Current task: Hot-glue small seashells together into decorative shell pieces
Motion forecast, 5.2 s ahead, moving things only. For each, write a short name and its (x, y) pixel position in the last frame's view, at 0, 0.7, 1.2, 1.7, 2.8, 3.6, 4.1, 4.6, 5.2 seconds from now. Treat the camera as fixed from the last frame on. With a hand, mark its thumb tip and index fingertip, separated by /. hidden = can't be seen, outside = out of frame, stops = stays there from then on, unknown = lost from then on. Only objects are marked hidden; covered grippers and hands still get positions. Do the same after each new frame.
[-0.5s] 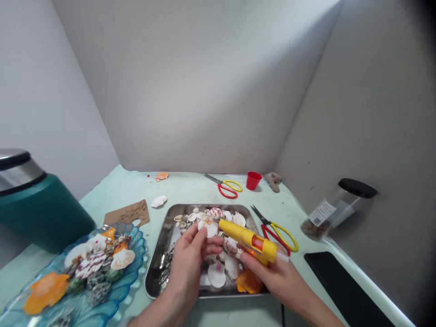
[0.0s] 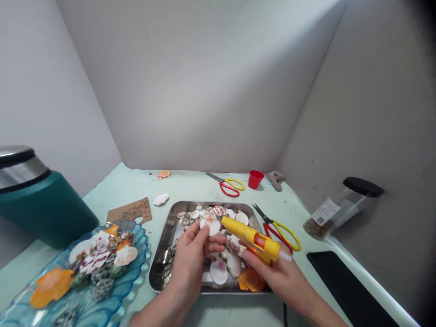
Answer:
left hand: (212, 226)/(208, 227) (217, 227)/(215, 227) (221, 229)/(222, 229) (221, 228)/(221, 229) (222, 228)/(223, 228) (222, 227)/(223, 229) (222, 229)/(222, 229) (218, 226)/(217, 226) (216, 226)/(213, 227)
right hand: (244, 253)/(237, 244) (243, 254)/(239, 251) (244, 256)/(247, 260) (244, 255)/(243, 257) (244, 256)/(245, 260) (244, 258)/(245, 262) (245, 258)/(245, 261) (244, 256)/(236, 244) (245, 255)/(237, 244)

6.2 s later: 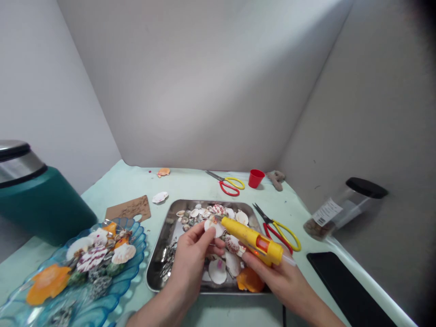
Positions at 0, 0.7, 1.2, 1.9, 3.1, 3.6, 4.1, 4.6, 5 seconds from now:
yellow hot glue gun: (255, 239) (253, 241) (256, 240) (256, 240) (266, 237) (263, 219) (263, 227) (262, 230) (265, 235)
white scallop shell piece: (214, 227) (208, 223) (209, 225) (214, 228) (214, 226) (225, 236) (228, 243) stops
left hand: (220, 227)/(220, 228) (212, 223)/(210, 224) (214, 224)/(210, 224) (220, 228)/(221, 229) (218, 226)/(217, 227) (233, 236)/(230, 233) (237, 238)/(233, 237) (236, 237)/(237, 241) (233, 238)/(236, 243)
right hand: (245, 255)/(239, 252) (244, 256)/(240, 255) (245, 255)/(241, 255) (245, 255)/(245, 258) (252, 246)/(246, 243) (241, 223)/(242, 217) (243, 232)/(243, 229) (243, 234)/(242, 231) (245, 237)/(244, 231)

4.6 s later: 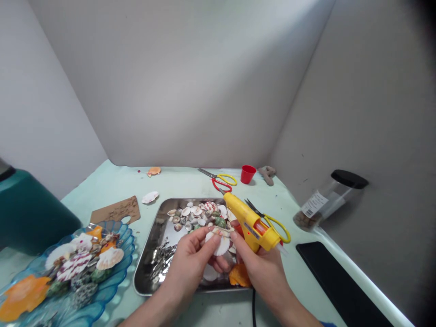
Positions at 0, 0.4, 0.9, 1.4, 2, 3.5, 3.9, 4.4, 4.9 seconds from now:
yellow hot glue gun: (252, 225) (254, 230) (259, 233) (261, 230) (254, 227) (251, 226) (248, 229) (250, 228) (243, 239)
white scallop shell piece: (219, 242) (218, 240) (217, 240) (218, 242) (215, 240) (217, 242) (216, 247) (217, 247) (192, 228)
left hand: (226, 234)/(227, 238) (223, 235)/(226, 239) (220, 240)/(226, 235) (219, 244)/(228, 235) (223, 230)/(223, 234) (224, 230)/(221, 233) (222, 231)/(219, 238) (227, 238)/(222, 237) (194, 219)/(195, 217)

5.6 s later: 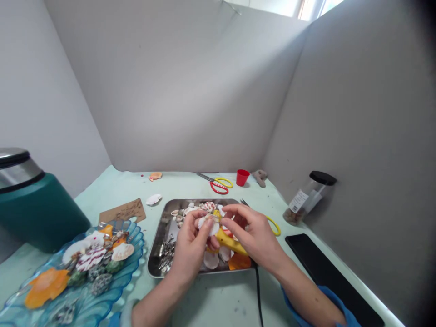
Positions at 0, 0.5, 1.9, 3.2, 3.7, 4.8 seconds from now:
yellow hot glue gun: (229, 239) (229, 239) (229, 239) (231, 226) (242, 221) (240, 229)
white scallop shell piece: (209, 225) (215, 228) (218, 230) (193, 219) (200, 221) (202, 222)
left hand: (213, 218)/(209, 215) (215, 218)/(214, 221) (220, 222)/(222, 226) (197, 210)/(195, 213) (205, 212)/(203, 216) (209, 215)/(208, 220)
right hand: (224, 220)/(222, 214) (220, 217)/(218, 225) (228, 214)/(216, 215) (239, 233)/(233, 220) (230, 236)/(222, 229) (230, 244)/(221, 237)

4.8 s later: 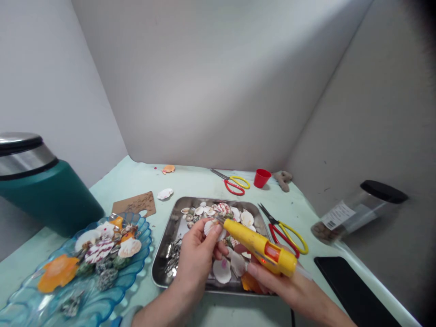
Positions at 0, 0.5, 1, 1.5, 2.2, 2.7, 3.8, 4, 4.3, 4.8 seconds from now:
yellow hot glue gun: (262, 246) (270, 240) (265, 243) (251, 255) (248, 255) (248, 256) (248, 258) (251, 254) (274, 231) (272, 236)
white scallop shell piece: (215, 230) (215, 230) (215, 232) (211, 231) (206, 227) (209, 228) (209, 229) (210, 229) (224, 237) (231, 244)
left hand: (223, 223)/(221, 227) (225, 225)/(225, 229) (224, 224)/(221, 230) (220, 223)/(217, 232) (214, 218)/(211, 221) (214, 218)/(212, 223) (215, 219)/(213, 225) (215, 219)/(214, 223) (234, 228)/(230, 234) (242, 236)/(239, 243)
right hand: (248, 264)/(236, 251) (256, 258)/(242, 259) (253, 261)/(240, 255) (243, 273)/(247, 278) (246, 274)/(241, 270) (245, 273)/(242, 271) (241, 274)/(244, 274) (244, 269)/(244, 270) (252, 242)/(251, 246) (250, 245)/(251, 236)

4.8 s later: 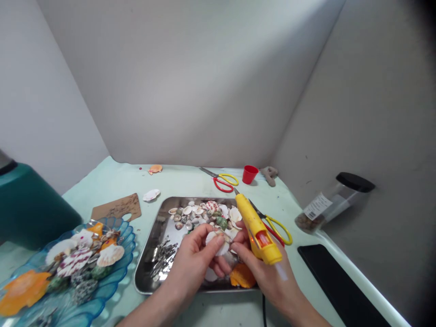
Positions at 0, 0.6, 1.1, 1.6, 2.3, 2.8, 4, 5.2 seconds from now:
yellow hot glue gun: (258, 231) (259, 234) (259, 242) (257, 243) (261, 242) (260, 241) (262, 239) (260, 243)
white scallop shell piece: (217, 243) (210, 233) (206, 232) (206, 233) (204, 231) (209, 235) stops
left hand: (228, 233)/(225, 241) (218, 226)/(216, 230) (212, 223)/(213, 229) (214, 224)/(213, 231) (209, 222)/(210, 230) (216, 226)/(216, 235) stops
right hand: (236, 242)/(237, 233) (243, 249)/(234, 236) (249, 264)/(238, 254) (248, 267)/(237, 257) (251, 263)/(238, 254) (250, 261)/(237, 252) (251, 259)/(239, 250) (250, 262)/(238, 256)

